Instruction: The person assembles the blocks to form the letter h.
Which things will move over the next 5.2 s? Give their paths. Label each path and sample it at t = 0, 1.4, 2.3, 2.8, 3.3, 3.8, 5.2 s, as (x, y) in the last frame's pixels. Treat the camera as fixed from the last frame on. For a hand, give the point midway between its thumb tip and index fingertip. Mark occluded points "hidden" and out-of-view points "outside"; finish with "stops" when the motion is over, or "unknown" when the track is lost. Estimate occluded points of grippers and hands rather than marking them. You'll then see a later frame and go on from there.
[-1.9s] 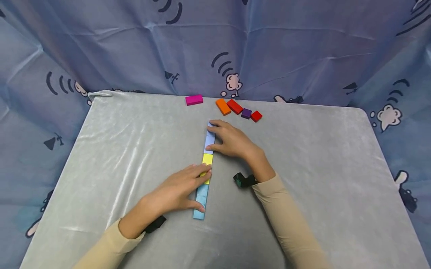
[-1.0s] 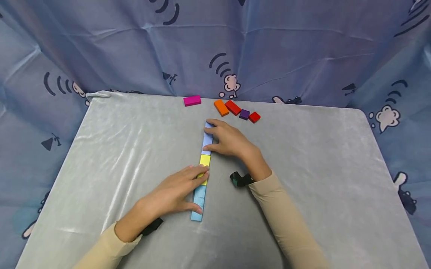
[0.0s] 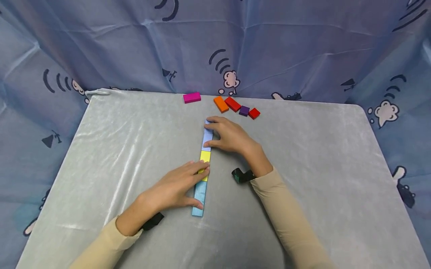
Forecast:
orange rectangular block: (221, 104) (221, 104) (218, 108) (218, 108) (225, 125) (230, 145) (238, 182)
right hand: (211, 136) (223, 105) (223, 109) (222, 109) (230, 127) (234, 147) (242, 184)

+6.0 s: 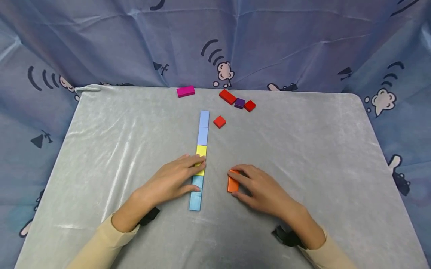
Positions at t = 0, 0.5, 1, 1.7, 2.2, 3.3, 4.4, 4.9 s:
orange rectangular block: (233, 182) (232, 188) (234, 196) (237, 200) (237, 202) stops
right hand: (237, 184) (236, 189) (239, 197) (240, 201) (242, 203) (245, 203) (245, 200) (248, 188)

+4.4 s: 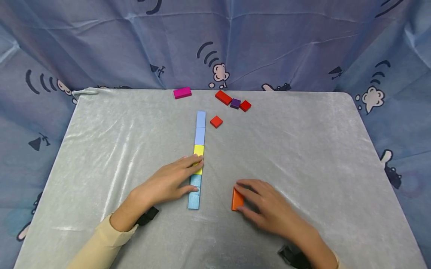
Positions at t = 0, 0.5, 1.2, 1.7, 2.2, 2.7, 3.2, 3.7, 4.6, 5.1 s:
red rectangular block: (224, 97) (224, 97) (224, 97) (224, 97) (224, 97) (224, 97) (223, 99) (223, 100) (222, 105) (232, 127)
right hand: (243, 197) (245, 185) (247, 156) (246, 131) (238, 120) (234, 108) (227, 100) (228, 102) (225, 106) (235, 127)

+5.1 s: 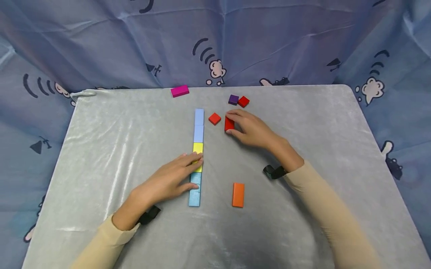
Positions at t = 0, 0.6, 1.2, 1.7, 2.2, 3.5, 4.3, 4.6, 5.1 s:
red rectangular block: (230, 124) (236, 153) (239, 167) (240, 170) (240, 172) stops
right hand: (233, 124) (239, 153) (243, 167) (244, 170) (245, 173) (243, 192) stops

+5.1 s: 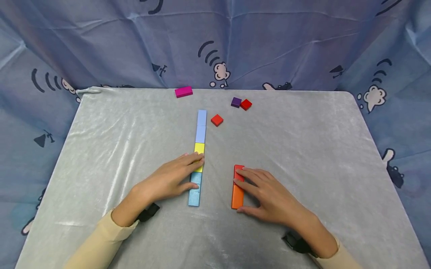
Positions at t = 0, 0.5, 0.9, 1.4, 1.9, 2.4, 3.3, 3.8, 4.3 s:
right hand: (243, 195) (244, 195) (243, 195) (240, 182) (243, 195) (242, 195) (244, 177) (243, 152) (233, 135)

